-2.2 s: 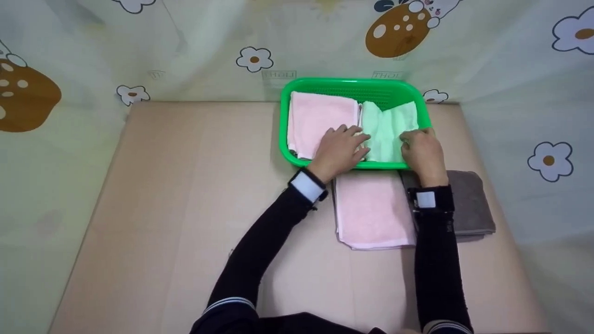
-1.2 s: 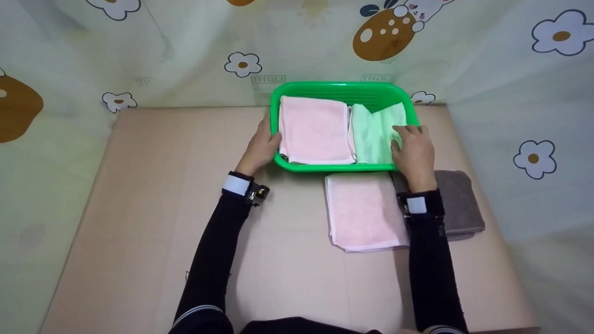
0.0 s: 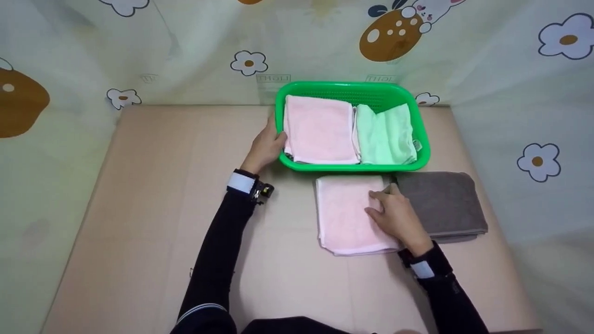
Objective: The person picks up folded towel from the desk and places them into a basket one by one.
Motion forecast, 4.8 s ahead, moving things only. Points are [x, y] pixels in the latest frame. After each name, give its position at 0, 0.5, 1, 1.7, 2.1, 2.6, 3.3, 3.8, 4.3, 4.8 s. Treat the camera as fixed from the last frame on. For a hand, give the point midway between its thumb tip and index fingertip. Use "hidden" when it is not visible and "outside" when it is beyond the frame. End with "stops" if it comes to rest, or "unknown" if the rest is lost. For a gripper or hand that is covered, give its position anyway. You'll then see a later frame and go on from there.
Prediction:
folded pink towel: [355, 214] [322, 215] [322, 216] [322, 215] [323, 217] [323, 218] [327, 188] [332, 133] [364, 126] [392, 127]
left hand: [279, 121] [278, 121] [273, 118] [291, 211] [298, 216] [299, 216] [294, 188] [304, 137] [339, 128] [367, 130]
right hand: [365, 204] [333, 208] [338, 202] [346, 206] [335, 207] [332, 208] [340, 176] [345, 126] [377, 119] [406, 117]

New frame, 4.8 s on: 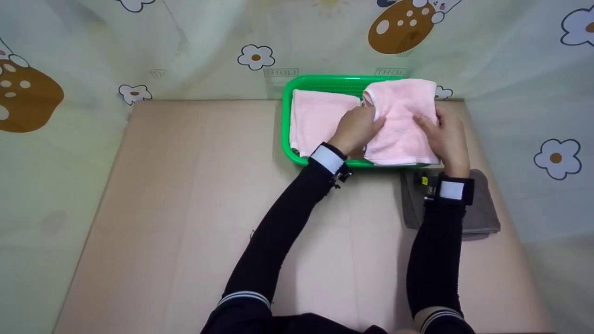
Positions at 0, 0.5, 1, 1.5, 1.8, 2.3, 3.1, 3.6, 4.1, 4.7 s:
folded gray towel: [459, 205] [459, 205] [459, 205] [459, 205] [459, 205] [459, 205] [459, 205] [448, 204] [435, 205] [367, 204]
right hand: [416, 111] [418, 114] [408, 123] [407, 128] [405, 130] [407, 124] [425, 115] [478, 163] [454, 180] [390, 177]

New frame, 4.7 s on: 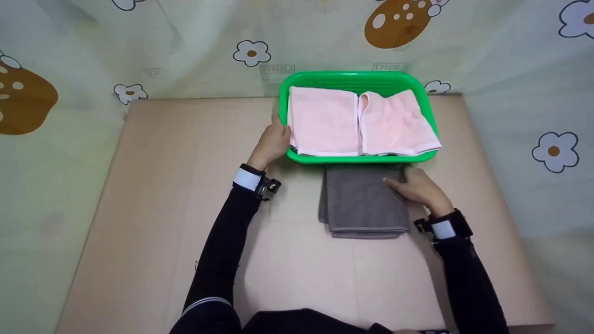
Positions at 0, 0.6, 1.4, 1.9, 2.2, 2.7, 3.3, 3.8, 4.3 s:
folded gray towel: [365, 200] [338, 207] [338, 207] [338, 207] [340, 210] [338, 167] [336, 121] [365, 113] [406, 113]
left hand: [282, 122] [283, 122] [296, 191] [306, 197] [305, 202] [297, 158] [295, 112] [324, 101] [368, 98]
right hand: [388, 173] [362, 186] [361, 186] [359, 185] [364, 189] [374, 146] [373, 98] [404, 90] [450, 89]

